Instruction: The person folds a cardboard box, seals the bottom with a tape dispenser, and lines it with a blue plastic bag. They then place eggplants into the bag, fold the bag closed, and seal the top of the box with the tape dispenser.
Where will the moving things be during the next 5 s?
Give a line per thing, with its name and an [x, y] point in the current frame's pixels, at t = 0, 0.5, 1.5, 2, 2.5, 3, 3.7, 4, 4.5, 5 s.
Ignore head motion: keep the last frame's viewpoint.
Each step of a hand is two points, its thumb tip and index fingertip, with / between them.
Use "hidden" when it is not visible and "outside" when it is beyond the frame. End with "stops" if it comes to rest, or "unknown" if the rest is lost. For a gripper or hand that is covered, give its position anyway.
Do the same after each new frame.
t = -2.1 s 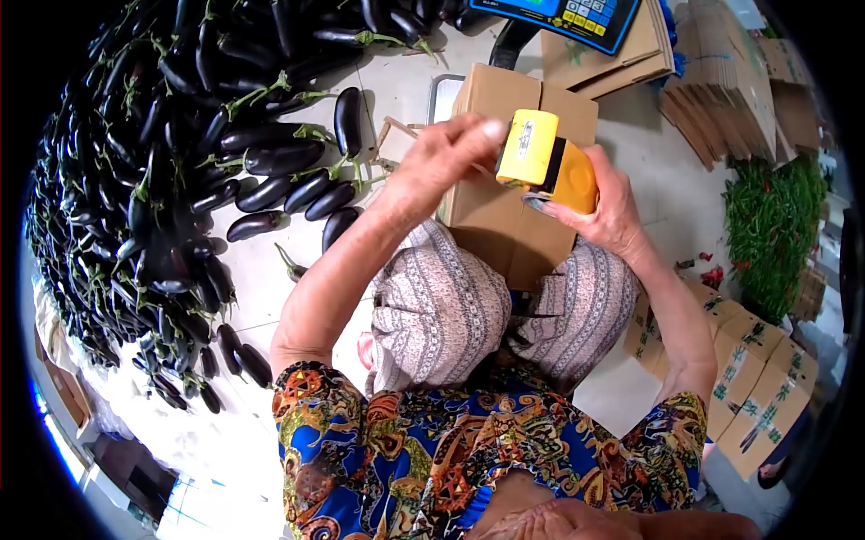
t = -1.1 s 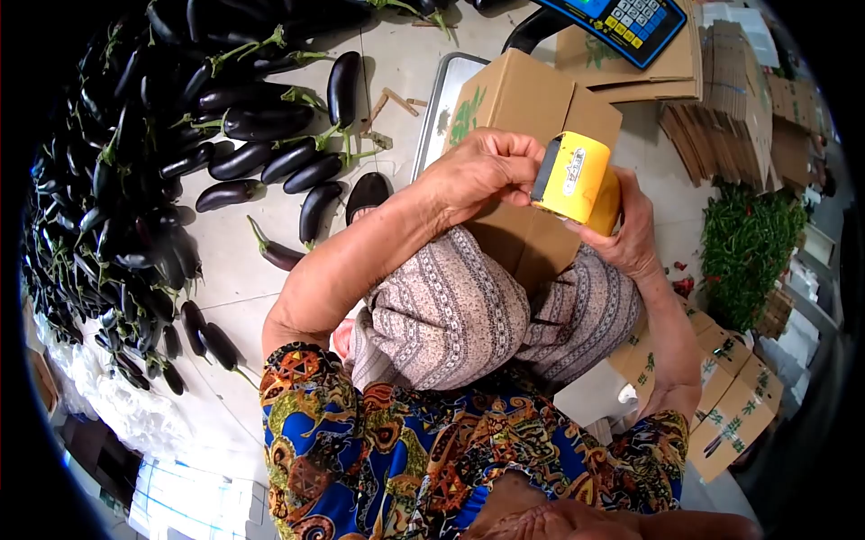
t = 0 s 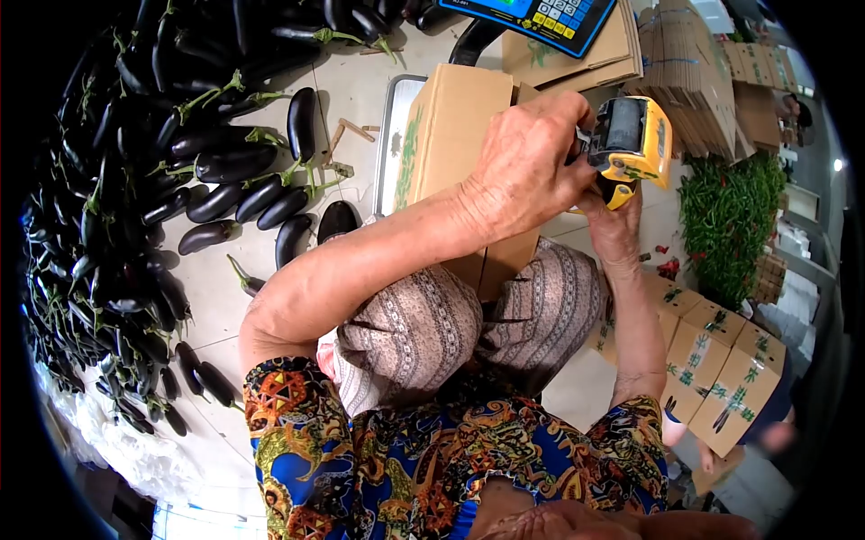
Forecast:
yellow tape dispenser: [619, 151] [580, 151] [514, 181] [516, 183] [521, 188] [520, 189] [574, 214] [549, 206] [548, 197] [458, 161]
cardboard box with green print: [466, 169] [466, 169] [466, 169] [466, 169] [466, 169] [478, 189] [471, 187] [438, 190] [458, 186] [438, 174]
left hand: [579, 158]/[581, 122] [521, 118]/[515, 129] [349, 149]/[359, 170] [400, 170]/[392, 178] [466, 81]/[464, 56] [510, 115]/[509, 88] [495, 97]/[498, 72] [389, 122]/[407, 128] [396, 114]/[417, 133] [406, 112]/[386, 90]
right hand: [576, 196]/[590, 152] [553, 204]/[590, 146] [538, 219]/[547, 163] [537, 209]/[543, 159] [545, 211]/[557, 168] [538, 210]/[561, 173] [584, 231]/[596, 203] [551, 222]/[564, 193] [562, 229]/[583, 187] [482, 187]/[505, 149]

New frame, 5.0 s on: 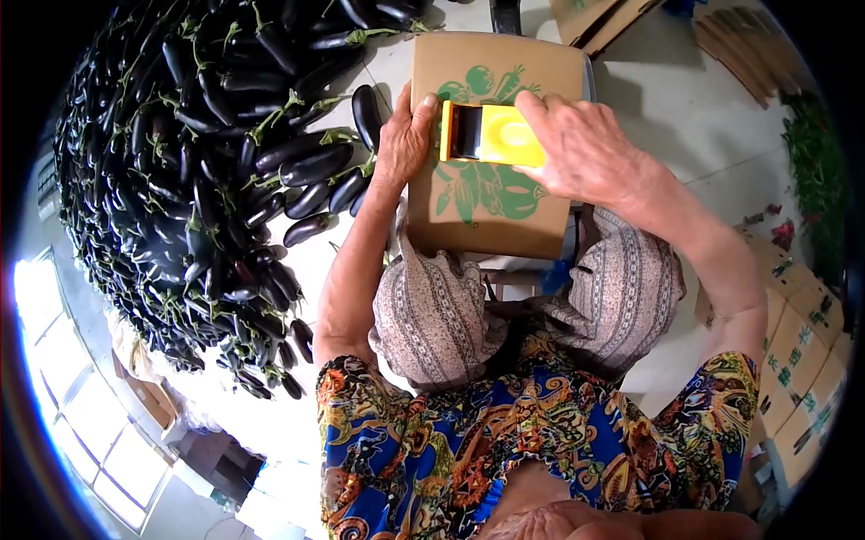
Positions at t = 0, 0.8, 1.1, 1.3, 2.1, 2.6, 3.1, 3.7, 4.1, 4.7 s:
yellow tape dispenser: [492, 135] [606, 159] [625, 176] [641, 176] [546, 146] [634, 198] [545, 141] [687, 116] [586, 119] [685, 168]
cardboard box with green print: [495, 146] [495, 147] [512, 156] [533, 160] [469, 137] [456, 134] [457, 133] [561, 168] [496, 172] [540, 136]
left hand: [433, 97]/[418, 78] [421, 96]/[441, 107] [438, 98]/[468, 111] [456, 92]/[493, 105] [429, 54]/[410, 40] [416, 52]/[399, 45] [420, 51]/[402, 45] [561, 144]/[562, 92] [434, 166]/[458, 173] [470, 76]/[447, 56]
right hand: [525, 156]/[538, 112] [613, 178]/[624, 147] [625, 188]/[639, 154] [642, 199]/[663, 161] [562, 176]/[589, 136] [632, 214]/[651, 197] [580, 159]/[579, 143] [699, 116]/[680, 110] [596, 114]/[579, 107] [706, 168]/[675, 145]

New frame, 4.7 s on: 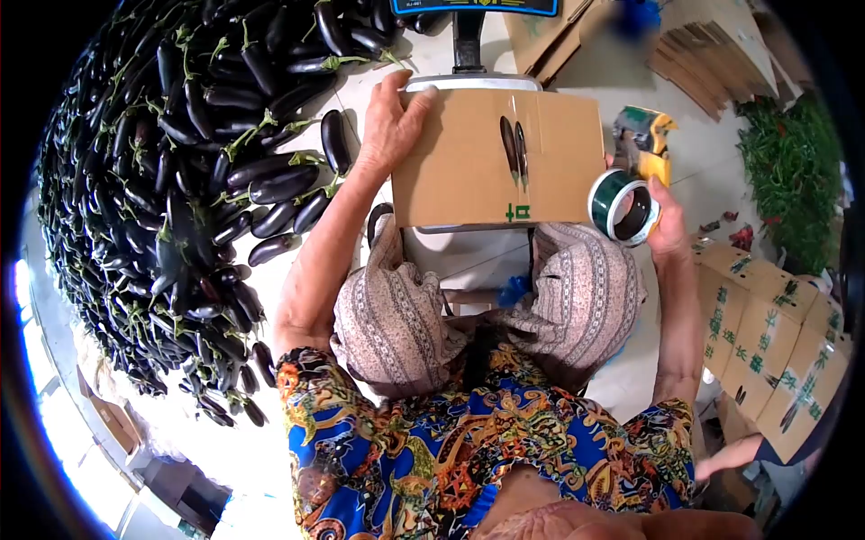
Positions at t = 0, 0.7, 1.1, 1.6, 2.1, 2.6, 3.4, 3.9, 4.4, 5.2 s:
yellow tape dispenser: [635, 175] [562, 126] [513, 135] [535, 139] [539, 144] [553, 147] [532, 151] [544, 154] [614, 175] [583, 200]
cardboard box with green print: [497, 158] [501, 159] [501, 159] [501, 159] [501, 159] [501, 159] [481, 163] [486, 157] [490, 152] [471, 154]
left hand: [432, 97]/[413, 79] [482, 85]/[502, 112] [388, 113]/[400, 128] [303, 148]/[317, 158] [373, 149]/[380, 156] [410, 151]/[404, 148] [424, 95]/[403, 73] [407, 90]/[384, 71] [395, 85]/[371, 70] [381, 78]/[365, 69]
right hand: [655, 172]/[626, 156] [553, 179]/[576, 109] [516, 186]/[539, 110] [527, 186]/[535, 113] [523, 182]/[524, 115] [519, 182]/[523, 120] [524, 184]/[531, 121] [565, 178]/[578, 127] [620, 190]/[637, 154] [597, 211]/[610, 193]

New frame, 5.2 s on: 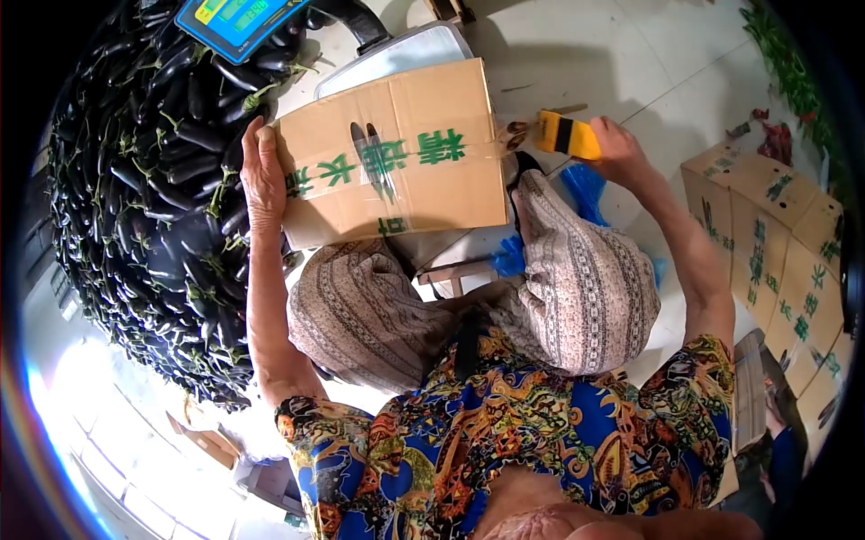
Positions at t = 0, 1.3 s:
yellow tape dispenser: [568, 136] [589, 97]
left hand: [264, 129]/[258, 115] [390, 113]/[363, 67]
right hand: [583, 150]/[593, 127] [412, 134]/[410, 69]

